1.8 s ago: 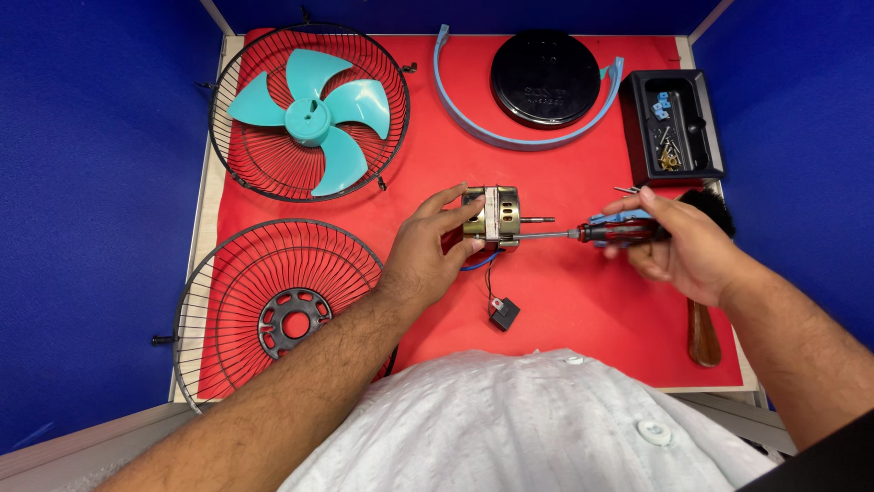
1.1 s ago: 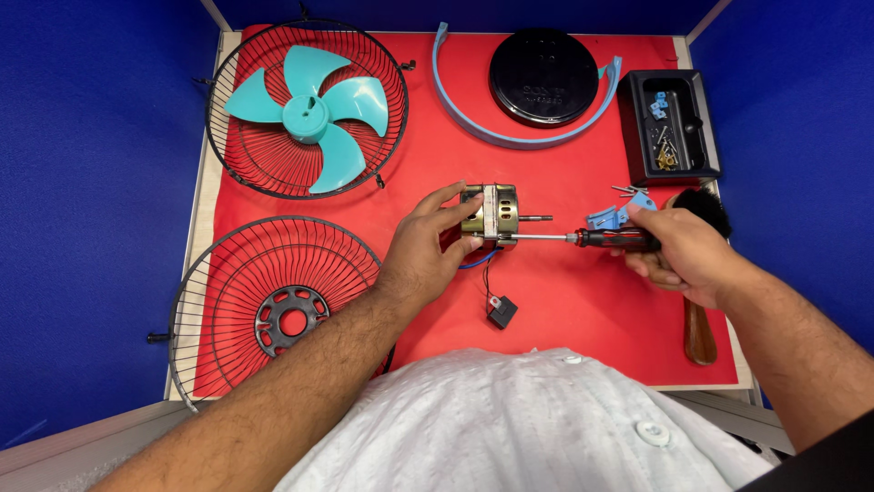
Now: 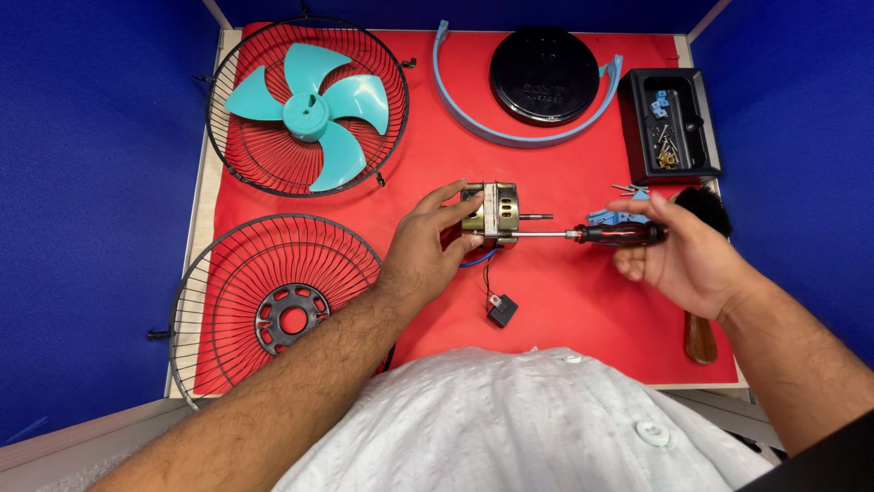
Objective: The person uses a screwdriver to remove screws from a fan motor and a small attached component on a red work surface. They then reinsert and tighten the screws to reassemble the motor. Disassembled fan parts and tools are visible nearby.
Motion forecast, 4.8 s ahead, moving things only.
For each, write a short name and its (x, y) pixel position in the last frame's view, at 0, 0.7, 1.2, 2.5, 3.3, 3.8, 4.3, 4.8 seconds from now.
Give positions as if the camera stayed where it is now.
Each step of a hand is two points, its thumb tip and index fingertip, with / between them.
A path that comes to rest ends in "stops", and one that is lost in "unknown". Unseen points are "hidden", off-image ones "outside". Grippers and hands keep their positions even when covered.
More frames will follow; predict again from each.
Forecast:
right hand: (650, 209)/(613, 223) (644, 199)/(609, 228) (631, 239)/(627, 223) (644, 224)/(631, 213) (630, 217)/(617, 254) (645, 222)/(615, 237) (631, 246)/(629, 225) (633, 231)/(628, 222)

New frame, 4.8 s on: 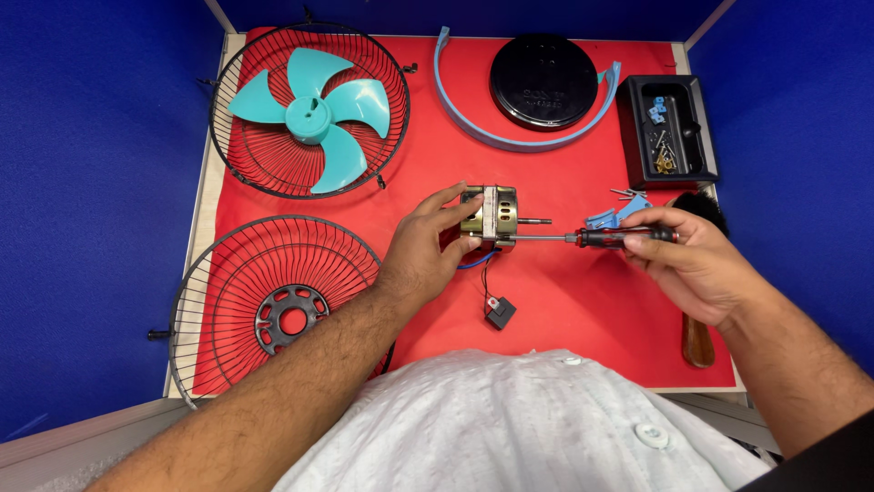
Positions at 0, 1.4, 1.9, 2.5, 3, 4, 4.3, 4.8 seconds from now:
left hand: (476, 245)/(480, 201) (476, 244)/(480, 200) (479, 244)/(481, 199) (477, 244)/(481, 200) (477, 246)/(479, 200) (476, 246)/(478, 199) (475, 244)/(477, 198) (470, 245)/(463, 237)
right hand: (634, 235)/(629, 226) (632, 218)/(613, 247) (628, 250)/(624, 222) (619, 252)/(620, 235) (621, 235)/(617, 256) (614, 261)/(613, 238) (617, 230)/(605, 235) (620, 237)/(606, 237)

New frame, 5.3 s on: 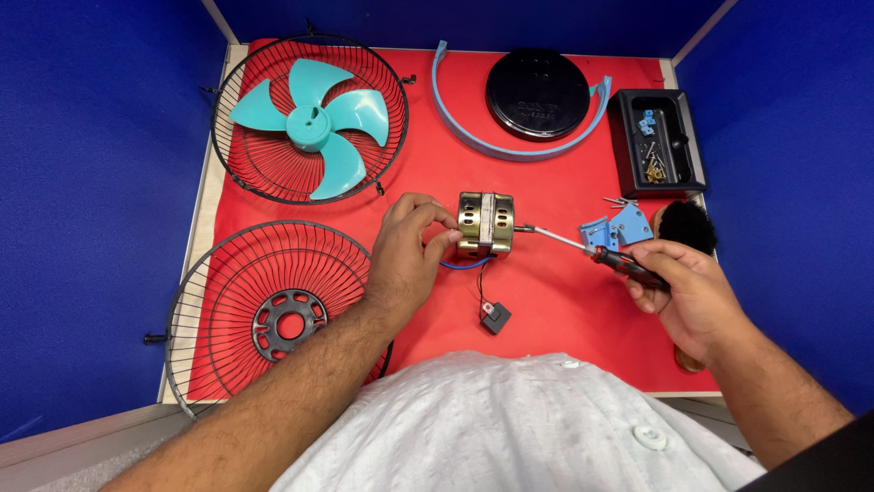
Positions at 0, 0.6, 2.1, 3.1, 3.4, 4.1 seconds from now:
screwdriver with black and red handle: (601, 254) (564, 252) (527, 223) stops
left hand: (456, 236)/(447, 226) (485, 233)/(480, 217) (491, 263)/(493, 259) (473, 257)/(483, 247) (478, 265)/(490, 244) (471, 263)/(481, 249)
right hand: (641, 250)/(628, 253) (568, 283)/(581, 264) (650, 174)/(654, 165) (527, 259)/(523, 249) (514, 257)/(516, 240) (534, 243)/(539, 240)

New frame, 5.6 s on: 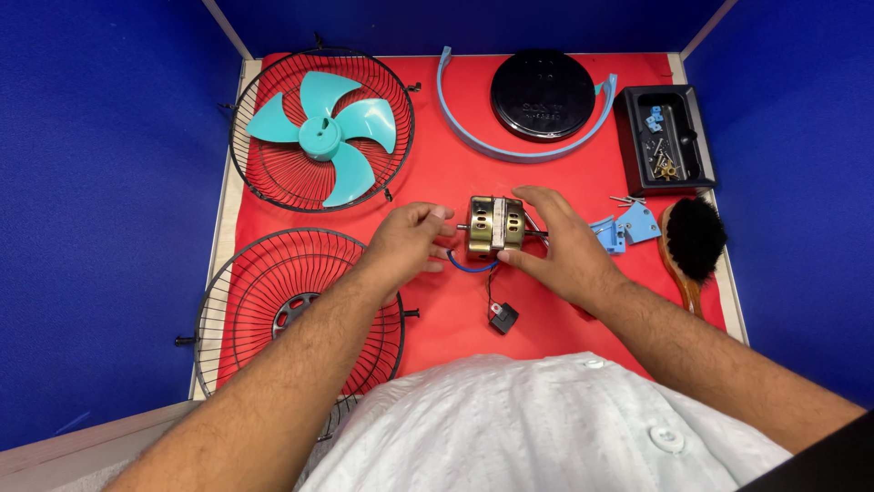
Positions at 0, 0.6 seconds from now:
right hand: (503, 263)/(515, 191) (488, 232)/(500, 217)

